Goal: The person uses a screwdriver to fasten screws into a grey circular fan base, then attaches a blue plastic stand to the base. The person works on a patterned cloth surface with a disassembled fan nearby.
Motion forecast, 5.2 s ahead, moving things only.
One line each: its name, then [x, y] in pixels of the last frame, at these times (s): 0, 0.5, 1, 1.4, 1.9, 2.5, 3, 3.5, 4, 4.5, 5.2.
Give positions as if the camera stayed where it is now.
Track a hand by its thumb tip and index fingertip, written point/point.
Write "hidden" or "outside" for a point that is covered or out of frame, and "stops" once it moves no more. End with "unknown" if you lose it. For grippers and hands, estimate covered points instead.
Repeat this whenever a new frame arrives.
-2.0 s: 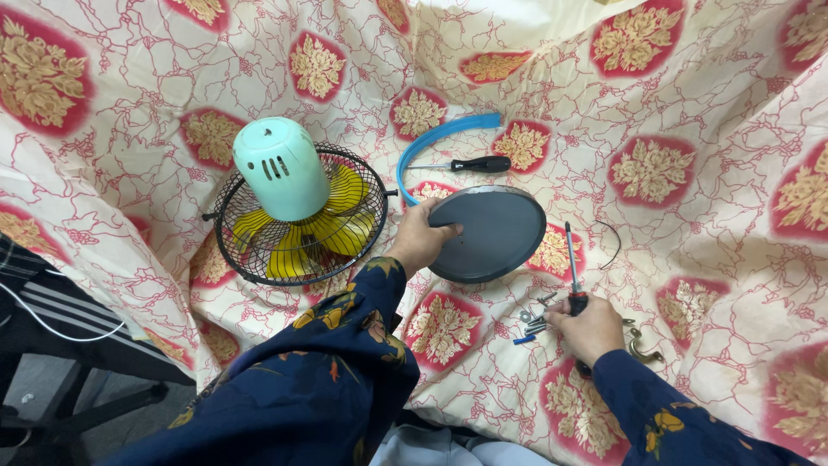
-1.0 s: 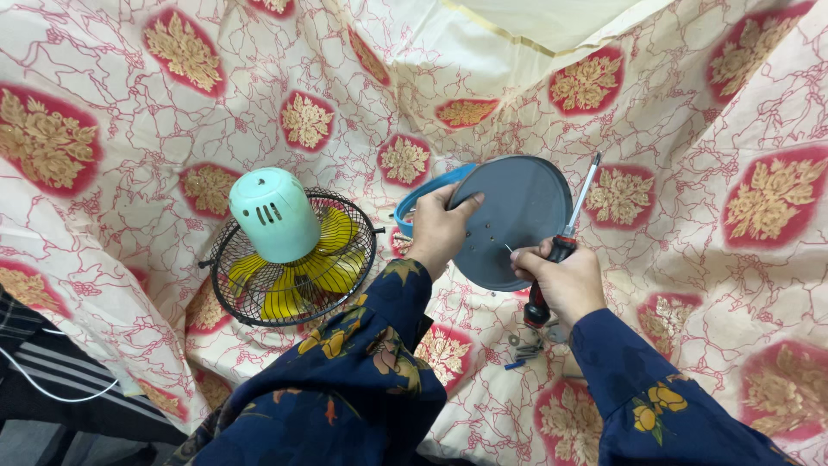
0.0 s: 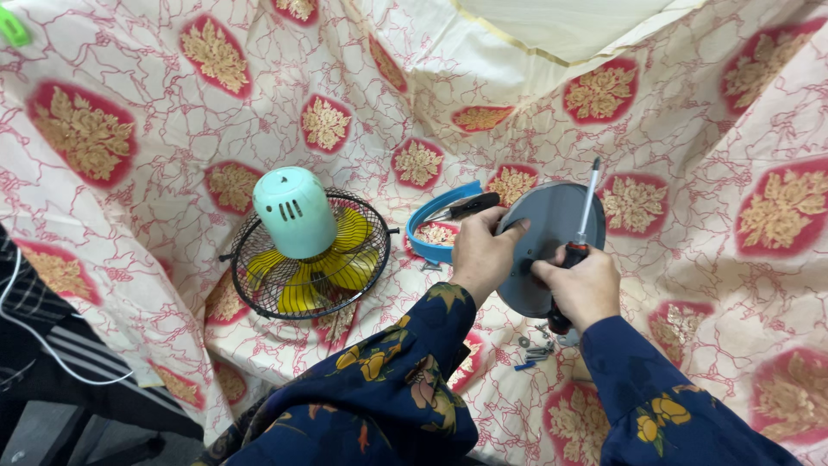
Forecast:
grey circular fan base: [549, 249] [545, 222] [538, 176] [538, 175] [541, 186] [542, 186] [546, 211] [545, 217] [543, 226] [542, 237] [543, 237]
red and black handled screwdriver: [577, 247] [595, 213] [586, 167] [584, 172] [590, 175] [621, 234] [634, 277] [613, 282] [602, 287] [596, 290] [590, 290]
small metal screw: hidden hidden [521, 183] [520, 194] [527, 199] [537, 202] [565, 224] [546, 232] [538, 242] [535, 250] [532, 250]
left hand: [526, 221]/[518, 221] [514, 187]/[509, 185] [495, 143]/[498, 158] [484, 133]/[497, 151] [500, 135]/[503, 172] [497, 142]/[507, 182] [513, 166]/[515, 195] [514, 173]/[517, 197] [519, 182]/[517, 216] [525, 194]/[520, 218] [524, 196]/[520, 220]
right hand: [536, 266]/[555, 270] [544, 234]/[573, 234] [539, 188]/[562, 186] [536, 193]/[562, 190] [542, 198]/[568, 196] [601, 237]/[605, 260] [645, 301]/[647, 279] [617, 303]/[619, 279] [620, 320]/[622, 291] [622, 303]/[626, 295] [606, 306]/[620, 298]

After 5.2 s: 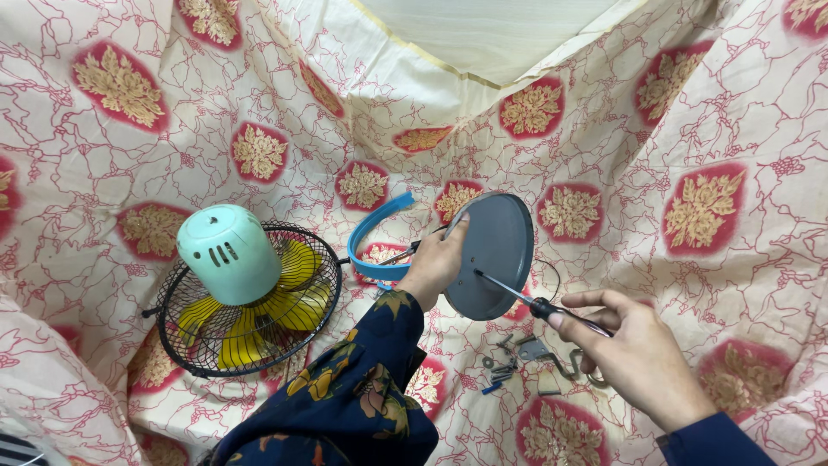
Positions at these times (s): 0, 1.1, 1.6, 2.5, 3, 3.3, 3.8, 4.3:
grey circular fan base: [488, 255] [488, 279] [478, 293] stops
red and black handled screwdriver: [537, 306] [535, 329] [522, 357] [513, 353] [511, 353] [518, 347] stops
small metal screw: [477, 272] [478, 295] [467, 310] stops
left hand: [464, 216]/[464, 239] [478, 242]/[474, 259] [477, 277]/[454, 287] [442, 316]/[437, 277] stops
right hand: [553, 321]/[565, 310] [549, 340]/[560, 330] [537, 376]/[537, 358] [515, 378]/[534, 358] [518, 368]/[528, 360] [533, 369]/[539, 352] [535, 368]/[538, 350] [531, 360]/[538, 355]

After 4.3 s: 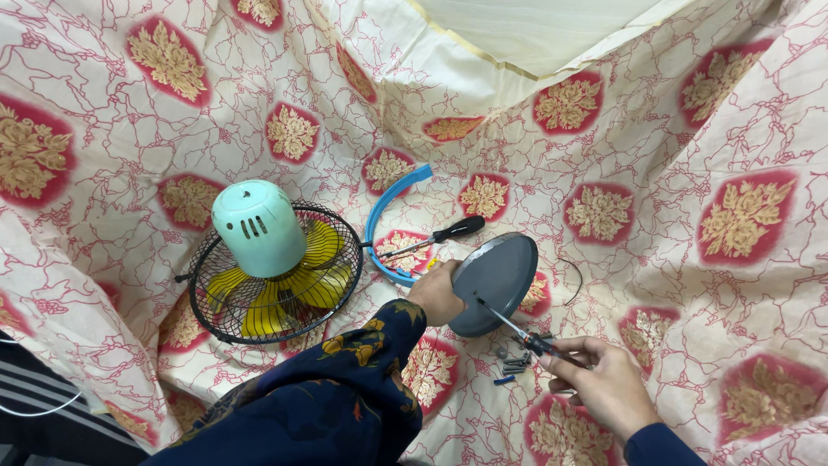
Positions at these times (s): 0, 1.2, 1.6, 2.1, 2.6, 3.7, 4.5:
left hand: [465, 306]/[456, 264] [464, 303]/[455, 265] [471, 295]/[456, 267] [472, 289]/[457, 266] stops
right hand: [546, 356]/[554, 352] [552, 338]/[550, 344] [531, 367]/[543, 355] [527, 379]/[546, 357] [533, 363]/[538, 364] [530, 380]/[541, 356] [548, 360]/[542, 367]

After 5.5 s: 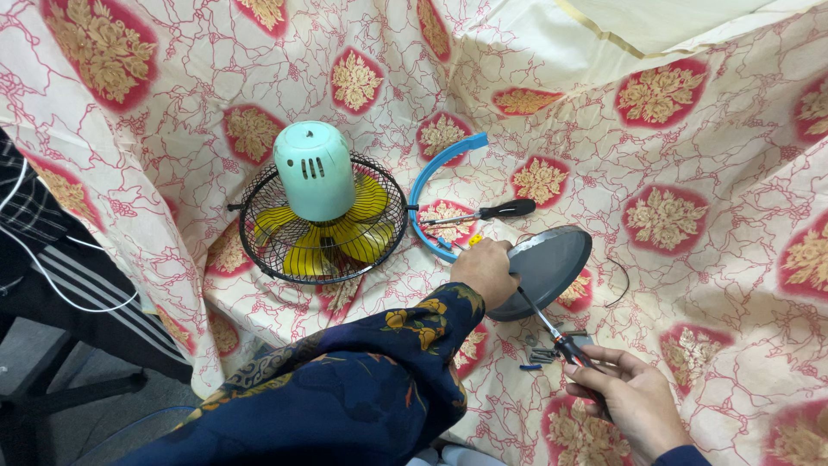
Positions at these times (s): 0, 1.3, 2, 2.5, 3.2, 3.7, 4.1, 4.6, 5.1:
right hand: [574, 371]/[581, 355] [575, 367]/[578, 359] [577, 359]/[565, 367] [586, 355]/[580, 352] [583, 354]/[579, 355] [584, 358]/[583, 348] [560, 367]/[581, 347] [570, 351]/[579, 349] [587, 354]/[574, 358]

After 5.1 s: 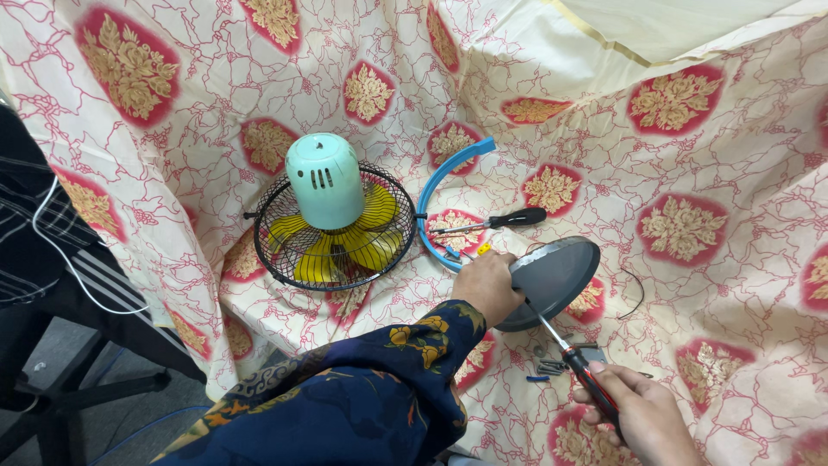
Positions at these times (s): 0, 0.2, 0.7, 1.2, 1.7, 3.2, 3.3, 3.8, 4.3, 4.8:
right hand: [601, 372]/[588, 375] [579, 381]/[596, 370] [596, 366]/[583, 372] [598, 376]/[593, 370] [582, 383]/[591, 363] [606, 374]/[597, 369] [608, 367]/[597, 370] [595, 382]/[597, 375] [572, 385]/[590, 365] [596, 371]/[588, 368]

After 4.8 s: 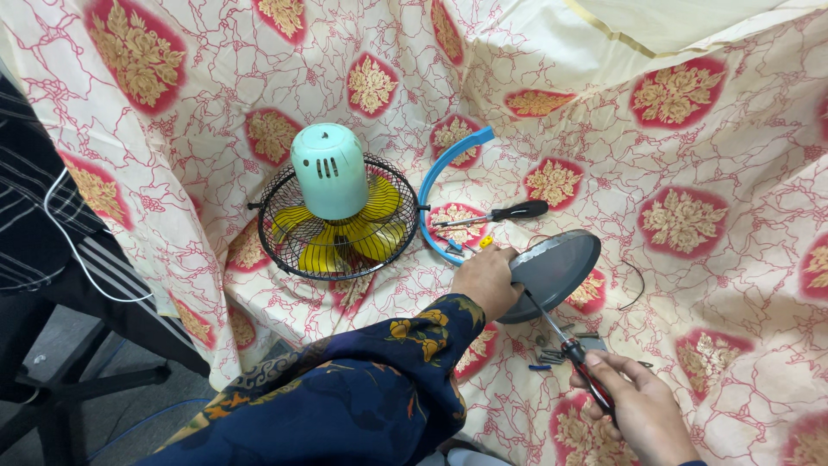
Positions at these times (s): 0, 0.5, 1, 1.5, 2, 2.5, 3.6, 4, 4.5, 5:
red and black handled screwdriver: [571, 348] [574, 348] [575, 348] [571, 349] [572, 349] [576, 354] [584, 358] [578, 354] [588, 349] [579, 356]
right hand: [596, 361]/[588, 359] [599, 361]/[594, 362] [592, 375]/[596, 358] [570, 380]/[589, 357] [594, 359]/[588, 361] [595, 376]/[594, 366] [603, 371]/[598, 370] [593, 367]/[590, 367] [602, 367]/[601, 360] [591, 372]/[591, 367]

